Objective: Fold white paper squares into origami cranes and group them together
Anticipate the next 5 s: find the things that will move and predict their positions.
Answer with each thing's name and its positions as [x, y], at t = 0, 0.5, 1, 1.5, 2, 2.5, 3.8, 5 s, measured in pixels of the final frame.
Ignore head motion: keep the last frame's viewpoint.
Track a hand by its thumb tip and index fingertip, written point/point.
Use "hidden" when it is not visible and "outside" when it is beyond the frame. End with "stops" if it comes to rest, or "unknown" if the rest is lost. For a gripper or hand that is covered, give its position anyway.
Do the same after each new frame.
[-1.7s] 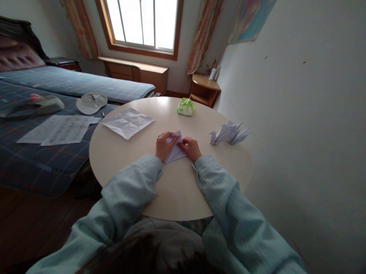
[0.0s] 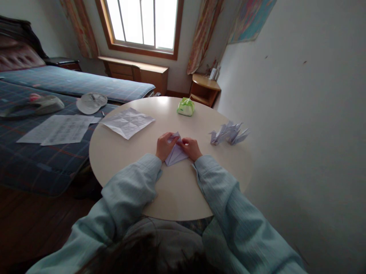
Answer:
partly folded white origami paper: [177, 150] [177, 150] [176, 149] [176, 143] [177, 143] [176, 143] [176, 142] [176, 146]
left hand: [178, 137]/[176, 138] [179, 139]/[177, 139] [176, 137]/[175, 137] [168, 139]/[167, 132] [170, 142]/[168, 135] [170, 142]/[168, 137] [170, 143]/[170, 139] [171, 142]/[171, 139]

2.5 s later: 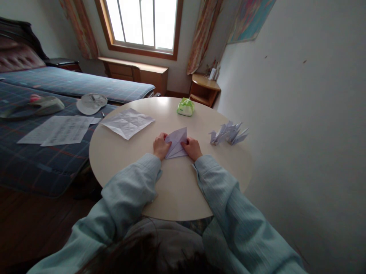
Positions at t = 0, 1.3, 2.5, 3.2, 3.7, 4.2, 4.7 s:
partly folded white origami paper: [176, 143] [176, 143] [176, 146] [176, 149] stops

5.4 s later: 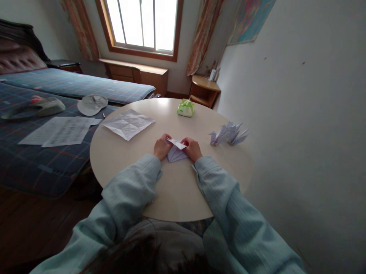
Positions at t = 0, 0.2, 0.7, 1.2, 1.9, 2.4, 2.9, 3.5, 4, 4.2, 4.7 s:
partly folded white origami paper: [177, 150] [178, 146] [178, 145] [182, 145] stops
left hand: [172, 142]/[171, 139] [174, 143]/[170, 136] [172, 145]/[173, 142] [176, 145]/[177, 145] [176, 147]/[177, 145] [177, 149]/[178, 150] [178, 149]/[180, 150] [178, 145]/[182, 146] [176, 148]/[182, 147] stops
right hand: [180, 144]/[181, 144] [183, 143]/[184, 143] [183, 142]/[185, 142] [187, 139]/[186, 140] [186, 140]/[186, 141] [189, 139]/[188, 140] [190, 139]/[188, 140] [188, 136]/[187, 140] [188, 137]/[187, 139] [188, 137]/[187, 139] [185, 143]/[185, 138]

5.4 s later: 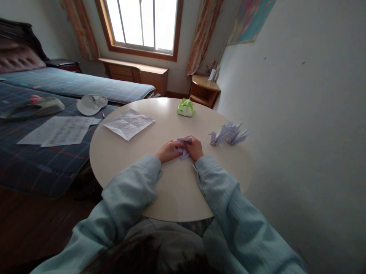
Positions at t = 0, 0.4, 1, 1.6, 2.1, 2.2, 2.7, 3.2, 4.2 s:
partly folded white origami paper: [183, 148] [183, 148] [179, 150] [179, 151] [180, 150] [180, 150] [179, 154] stops
left hand: [181, 153]/[185, 149] [180, 156]/[186, 149] [174, 143]/[174, 139] [175, 144]/[175, 145] [174, 145]/[174, 146] [175, 145]/[174, 146] [179, 140]/[179, 142] [180, 141]/[181, 139] [182, 138]/[184, 137]
right hand: [185, 141]/[183, 140] [186, 141]/[183, 140] [183, 142]/[182, 144] [181, 145]/[181, 144] [179, 144]/[182, 142] [180, 144]/[182, 142] [178, 146]/[179, 142] stops

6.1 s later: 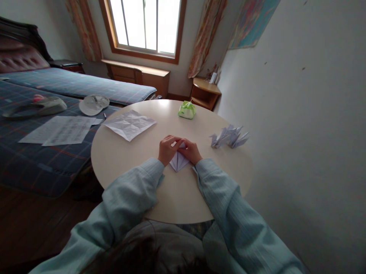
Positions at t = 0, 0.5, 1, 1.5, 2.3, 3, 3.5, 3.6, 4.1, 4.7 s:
partly folded white origami paper: [178, 158] [179, 154] [178, 150] [178, 150] [179, 150] [180, 150] [183, 144] [183, 143] [181, 137] [181, 145]
left hand: [183, 140]/[184, 142] [178, 145]/[181, 144] [170, 144]/[174, 137] [171, 145]/[175, 139] [179, 149]/[178, 141] [176, 147]/[180, 143] [186, 154]/[184, 142] [185, 155]/[184, 141] [177, 139]/[180, 137] [172, 136]/[171, 129]
right hand: [177, 148]/[177, 143] [179, 146]/[180, 143] [184, 144]/[181, 138] [184, 146]/[183, 139] [185, 145]/[185, 137] [183, 142]/[188, 139] [187, 142]/[191, 137] [188, 140]/[191, 136] [187, 136]/[188, 135] [187, 139]/[188, 136]

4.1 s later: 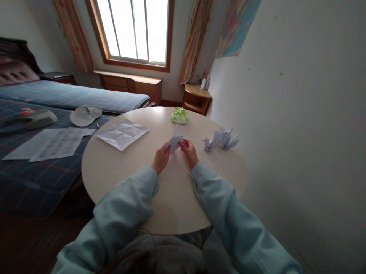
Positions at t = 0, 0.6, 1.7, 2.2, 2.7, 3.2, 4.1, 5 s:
partly folded white origami paper: [175, 143] [175, 151] [177, 155] [177, 155] [177, 155] [172, 155] [172, 149] [174, 149]
left hand: [170, 146]/[173, 143] [166, 143]/[164, 136] [184, 169]/[182, 150] [184, 170]/[182, 150] [178, 161]/[181, 152] [169, 147]/[166, 142] [174, 159]/[180, 155] [177, 159]/[178, 149]
right hand: [180, 142]/[182, 140] [181, 145]/[182, 141] [182, 152]/[177, 145] [182, 152]/[177, 146] [180, 150]/[177, 146] [176, 145]/[174, 149] [179, 150]/[178, 149] [182, 146]/[183, 146]

